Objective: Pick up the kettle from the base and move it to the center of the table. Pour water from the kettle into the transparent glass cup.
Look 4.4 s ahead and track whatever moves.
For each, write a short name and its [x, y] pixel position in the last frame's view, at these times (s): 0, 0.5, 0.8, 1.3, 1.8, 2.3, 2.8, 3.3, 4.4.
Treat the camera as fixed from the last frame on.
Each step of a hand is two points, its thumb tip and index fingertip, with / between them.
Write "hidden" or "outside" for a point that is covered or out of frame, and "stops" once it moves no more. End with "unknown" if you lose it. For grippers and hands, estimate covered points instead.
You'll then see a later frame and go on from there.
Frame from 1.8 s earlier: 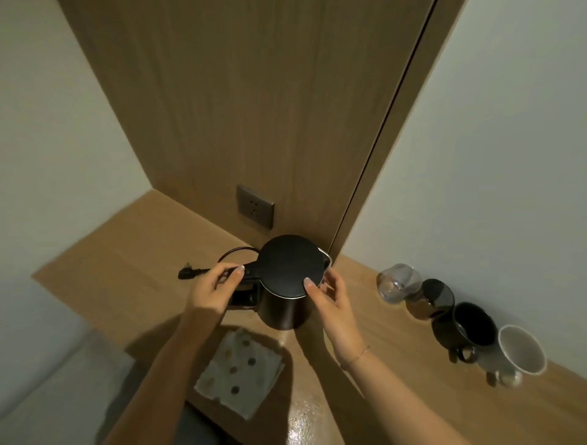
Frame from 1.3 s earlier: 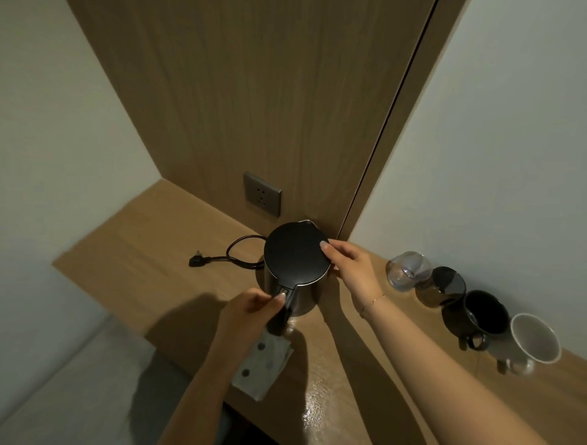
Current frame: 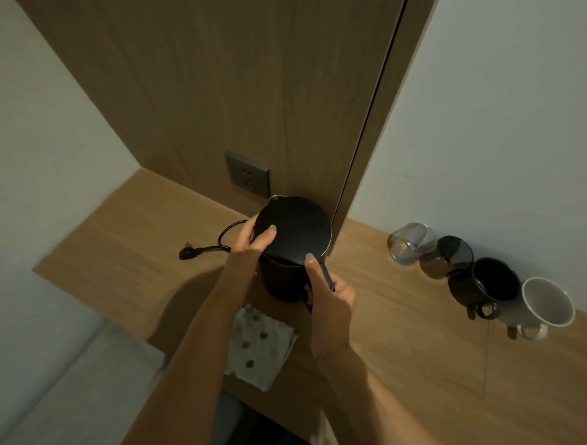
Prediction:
black electric kettle: [291, 248] [368, 265] [494, 323] [565, 380] [538, 418] [536, 421] [539, 418] [533, 415] [501, 372]
transparent glass cup: [411, 243] [411, 243] [411, 243] [411, 243] [411, 243] [411, 243] [410, 245] [395, 284] [397, 321]
left hand: [273, 226]/[270, 213] [365, 253]/[329, 218] [492, 316]/[433, 253] [581, 387]/[524, 319] [567, 408]/[532, 359] [432, 288]/[411, 257] [428, 258]/[403, 219] [412, 301]/[395, 259] [403, 347]/[400, 299]
right hand: [307, 256]/[303, 278] [421, 275]/[399, 312] [560, 329]/[559, 385] outside outside outside outside outside [557, 327]/outside

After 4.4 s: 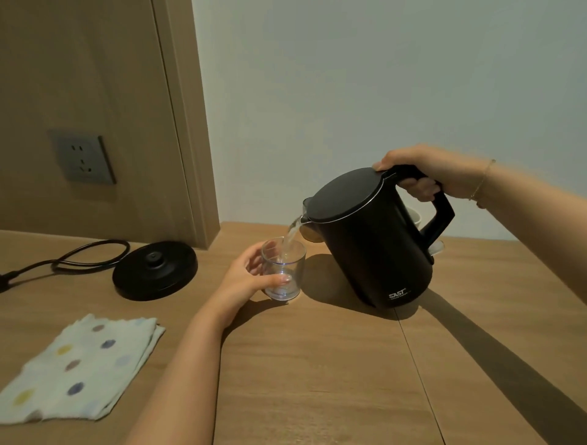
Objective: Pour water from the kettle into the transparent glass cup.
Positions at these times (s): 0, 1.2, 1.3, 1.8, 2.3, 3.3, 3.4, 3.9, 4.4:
left hand: [291, 282]/[278, 243] [289, 282]/[275, 244] [289, 281]/[275, 243] [291, 283]/[277, 244] [291, 281]/[276, 243] [285, 269]/[276, 239] stops

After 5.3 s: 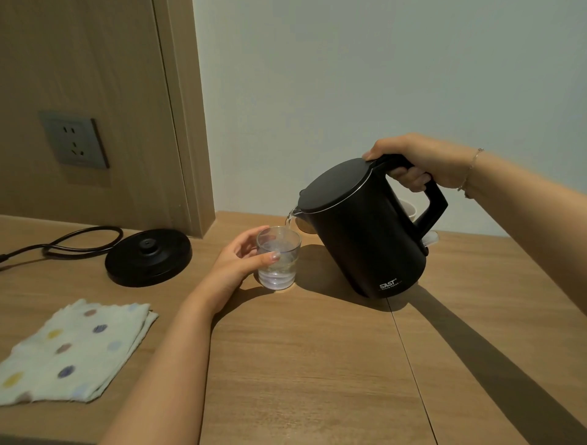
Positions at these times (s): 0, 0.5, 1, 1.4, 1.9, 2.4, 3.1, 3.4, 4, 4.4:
black electric kettle: [363, 228] [362, 229] [361, 228] [359, 228] [358, 228] [365, 229] [381, 245] [384, 246] [411, 242] [424, 240]
transparent glass cup: [278, 258] [278, 258] [278, 259] [278, 259] [278, 259] [278, 258] [278, 259] [278, 259] [282, 244] [281, 218]
left hand: [280, 258]/[272, 229] [279, 257]/[272, 229] [280, 258]/[272, 229] [280, 258]/[273, 229] [279, 258]/[273, 229] [279, 259]/[273, 229] [286, 263]/[272, 228] [292, 260]/[272, 225] [296, 243]/[271, 214] [296, 215]/[265, 193]
right hand: [363, 156]/[402, 166] [360, 156]/[397, 165] [357, 156]/[394, 165] [357, 157]/[393, 165] [353, 157]/[389, 165] [369, 156]/[404, 166] [434, 191]/[456, 220] [438, 191]/[455, 225] [454, 202]/[466, 233] [465, 205]/[479, 243]

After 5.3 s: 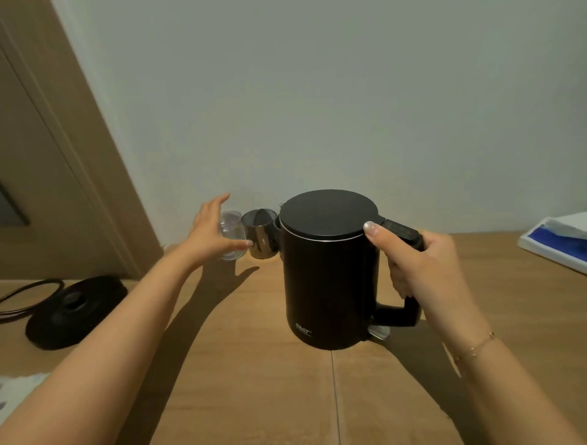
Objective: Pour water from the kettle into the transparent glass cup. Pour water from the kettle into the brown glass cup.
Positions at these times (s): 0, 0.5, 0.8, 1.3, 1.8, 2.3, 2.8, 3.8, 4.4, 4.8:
black electric kettle: [330, 269] [336, 270] [337, 270] [336, 270] [334, 277] [386, 282] [361, 271] [335, 269] stops
brown glass cup: [261, 233] [262, 234] [263, 233] [254, 225] [237, 287] [252, 288] [265, 293] [262, 299] stops
left hand: [253, 242]/[230, 194] [270, 231]/[256, 201] [271, 230]/[254, 209] [262, 223]/[245, 191] [246, 287]/[226, 241] [256, 292]/[242, 250] [263, 296]/[255, 262] [256, 307]/[251, 267] stops
right hand: [371, 226]/[391, 264] [378, 225]/[407, 267] [379, 225]/[405, 265] [379, 223]/[411, 264] [382, 212]/[403, 259] [437, 193]/[474, 227] [381, 179]/[426, 206] [328, 179]/[372, 194] [320, 180]/[359, 196] [324, 179]/[364, 194]

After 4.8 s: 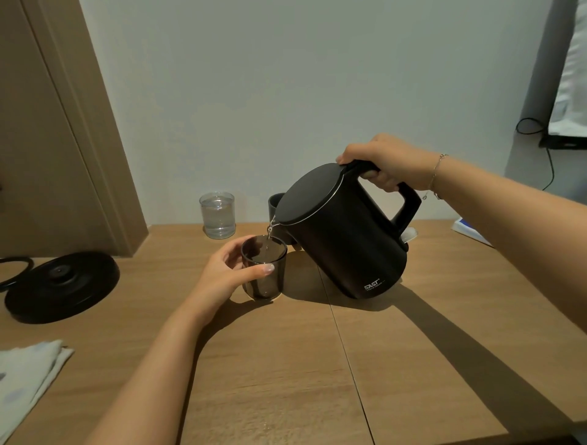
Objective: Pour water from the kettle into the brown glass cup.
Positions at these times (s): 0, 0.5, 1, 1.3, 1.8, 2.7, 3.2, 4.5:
left hand: [272, 267]/[260, 237] [273, 270]/[259, 238] [263, 270]/[250, 233] [254, 262]/[250, 239] stops
right hand: [337, 160]/[374, 171] [332, 160]/[369, 169] [331, 160]/[367, 170] [328, 162]/[365, 171] stops

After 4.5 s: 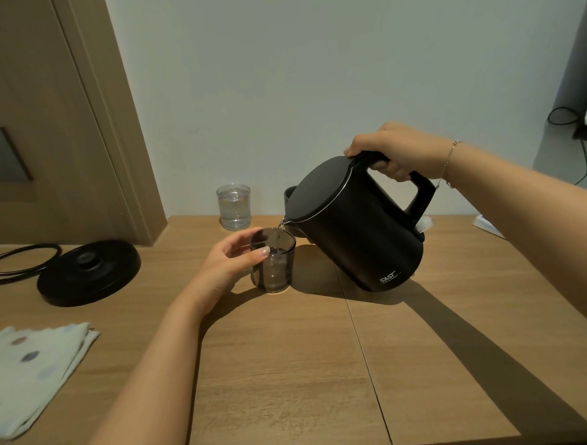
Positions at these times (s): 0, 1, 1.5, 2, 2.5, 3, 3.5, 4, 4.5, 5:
black electric kettle: [355, 224] [355, 224] [354, 224] [353, 224] [352, 224] [351, 224] [349, 224] [350, 224] [355, 226] [346, 234]
right hand: [344, 152]/[382, 160] [343, 152]/[381, 161] [341, 153]/[378, 160] [339, 154]/[376, 160] [335, 155]/[372, 161] [335, 154]/[372, 167] [331, 156]/[370, 160] [331, 156]/[369, 166] [348, 153]/[384, 163] [381, 159]/[406, 183]

